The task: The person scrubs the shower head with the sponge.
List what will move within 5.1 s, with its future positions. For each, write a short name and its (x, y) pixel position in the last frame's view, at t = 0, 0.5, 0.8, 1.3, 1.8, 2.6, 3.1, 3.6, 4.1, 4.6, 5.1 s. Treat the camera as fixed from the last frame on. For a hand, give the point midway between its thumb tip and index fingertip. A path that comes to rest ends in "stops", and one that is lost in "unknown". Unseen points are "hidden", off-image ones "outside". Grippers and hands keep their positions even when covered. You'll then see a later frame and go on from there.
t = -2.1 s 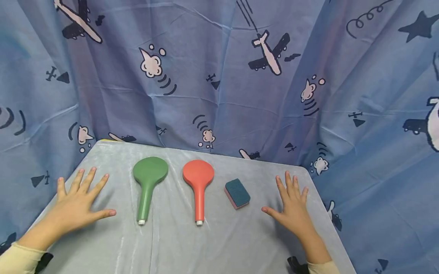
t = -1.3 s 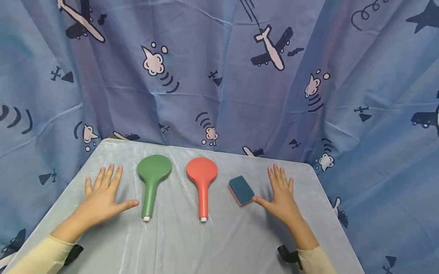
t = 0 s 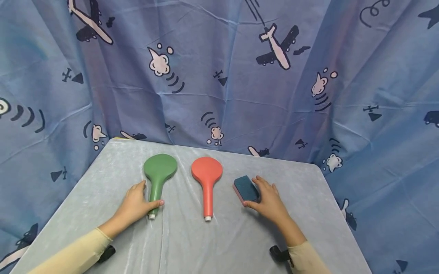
green shower head: (158, 176) (158, 176) (158, 176) (156, 171) (155, 169) (162, 159) (179, 163) (193, 172) (197, 179) stops
blue and pink sponge: (246, 190) (244, 190) (245, 190) (245, 189) (248, 186) (249, 175) (251, 171) (247, 172) (239, 176) (217, 179) (217, 178)
left hand: (162, 191) (168, 196) (164, 196) (157, 187) (155, 181) (155, 175) (169, 177) (181, 184) (187, 190) stops
right hand: (255, 190) (253, 192) (252, 193) (253, 192) (256, 190) (256, 180) (258, 176) (254, 179) (247, 183) (228, 187) (229, 184)

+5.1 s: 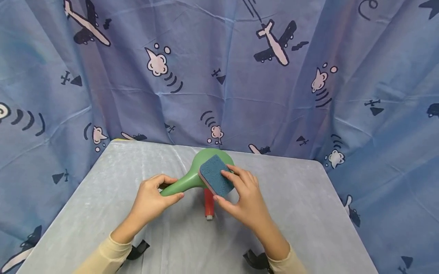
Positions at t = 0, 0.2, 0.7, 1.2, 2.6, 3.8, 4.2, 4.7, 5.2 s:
green shower head: (195, 175) (198, 175) (201, 176) (200, 175) (202, 183) (200, 174) (195, 170) (195, 167) (196, 171)
blue and pink sponge: (216, 177) (232, 168) (227, 170) (229, 167) (225, 166) (236, 162) (220, 171) (228, 165) (221, 170)
right hand: (229, 183) (240, 175) (236, 179) (237, 176) (234, 174) (244, 169) (232, 179) (235, 175) (229, 182)

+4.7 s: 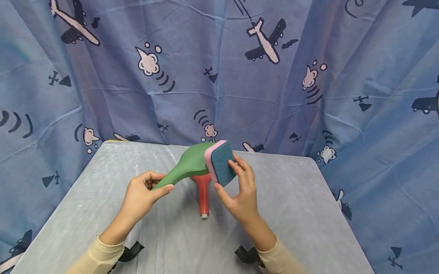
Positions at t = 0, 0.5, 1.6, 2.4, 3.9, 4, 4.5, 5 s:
green shower head: (188, 166) (190, 170) (181, 179) (196, 171) (196, 180) (197, 179) (196, 177) (200, 181)
blue and pink sponge: (221, 163) (214, 168) (204, 178) (238, 159) (231, 159) (234, 158) (235, 161) (241, 164)
left hand: (178, 182) (182, 186) (184, 188) (184, 188) (190, 198) (190, 197) (186, 190) (187, 192)
right hand: (228, 173) (222, 179) (219, 183) (251, 165) (246, 163) (247, 163) stops

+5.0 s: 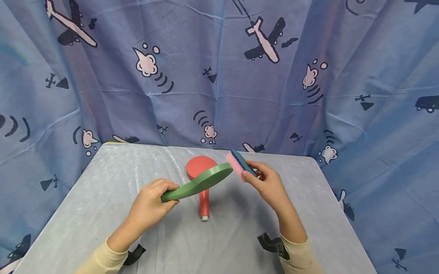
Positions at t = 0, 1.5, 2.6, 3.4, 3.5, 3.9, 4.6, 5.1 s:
green shower head: (200, 183) (185, 190) (185, 194) (192, 180) (186, 182) (186, 174) (189, 172) (191, 173)
blue and pink sponge: (241, 166) (207, 182) (203, 182) (213, 170) (206, 175) (209, 174) (228, 163) (221, 169)
right hand: (250, 166) (222, 185) (216, 187) (225, 178) (220, 182) (222, 180) (235, 174) (231, 180)

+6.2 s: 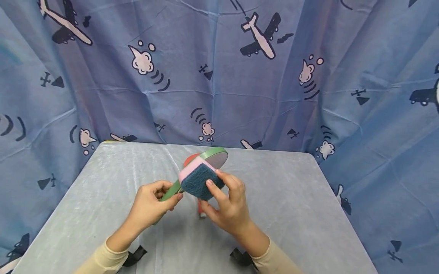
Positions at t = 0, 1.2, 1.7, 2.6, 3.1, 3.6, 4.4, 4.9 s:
green shower head: (176, 187) (198, 158) (188, 165) (194, 172) (189, 168) (191, 166) (189, 165) (187, 162)
blue and pink sponge: (201, 178) (198, 181) (206, 173) (223, 161) (213, 170) (217, 169) (230, 157) (233, 155)
right hand: (216, 187) (217, 183) (221, 180) (232, 171) (227, 176) (230, 176) (237, 169) (238, 167)

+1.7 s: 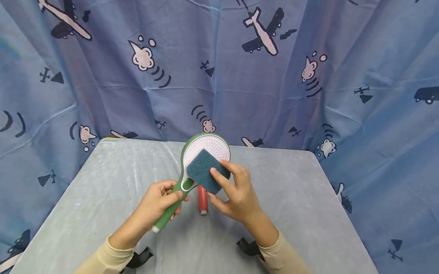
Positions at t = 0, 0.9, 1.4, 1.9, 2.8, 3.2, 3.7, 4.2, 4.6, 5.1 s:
green shower head: (189, 162) (195, 169) (190, 166) (191, 164) (189, 162) (187, 159) (182, 156) (182, 153) (181, 152) (190, 159)
blue and pink sponge: (207, 170) (224, 159) (214, 168) (218, 166) (231, 155) (235, 153) (219, 164) (214, 168) (216, 165) (226, 155)
left hand: (193, 193) (193, 194) (191, 191) (190, 190) (188, 187) (185, 186) (183, 183) (183, 181) (184, 181) (191, 186)
right hand: (222, 178) (233, 169) (228, 174) (231, 174) (238, 166) (239, 165) (230, 173) (228, 175) (227, 174) (233, 167)

